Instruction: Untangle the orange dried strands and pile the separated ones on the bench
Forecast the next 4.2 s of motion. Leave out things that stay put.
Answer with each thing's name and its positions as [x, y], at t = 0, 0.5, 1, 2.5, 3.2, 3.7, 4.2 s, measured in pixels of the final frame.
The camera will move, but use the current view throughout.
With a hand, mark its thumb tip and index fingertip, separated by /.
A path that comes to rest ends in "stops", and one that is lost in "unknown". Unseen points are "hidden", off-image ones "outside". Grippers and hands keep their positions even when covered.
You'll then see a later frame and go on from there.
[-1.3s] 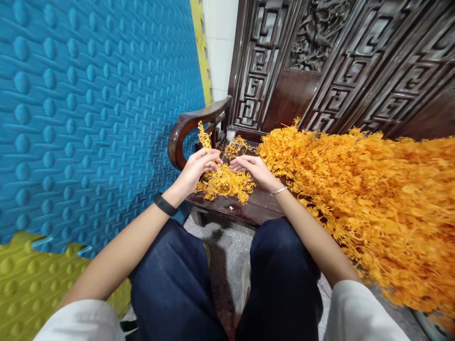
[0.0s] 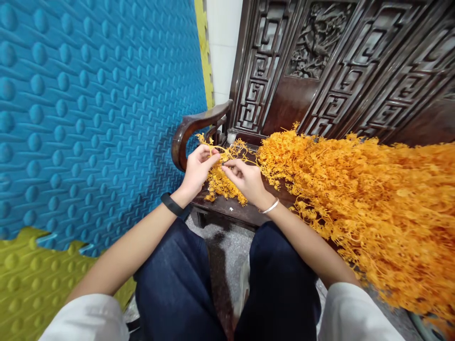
branched orange dried strand: [219, 152] [219, 154] [226, 162] [224, 200] [227, 198] [233, 196] [231, 207]
left hand: [223, 155]/[216, 155] [224, 155]/[218, 159] [227, 159]/[212, 163] [237, 174]/[227, 187] [240, 171]/[229, 185] [240, 173]/[230, 186] [244, 186]/[234, 199]
right hand: [225, 168]/[224, 169] [230, 162]/[234, 163] [239, 157]/[239, 153] [243, 162]/[242, 155] [244, 159]/[245, 150] [243, 161]/[244, 149] [260, 157]/[266, 153]

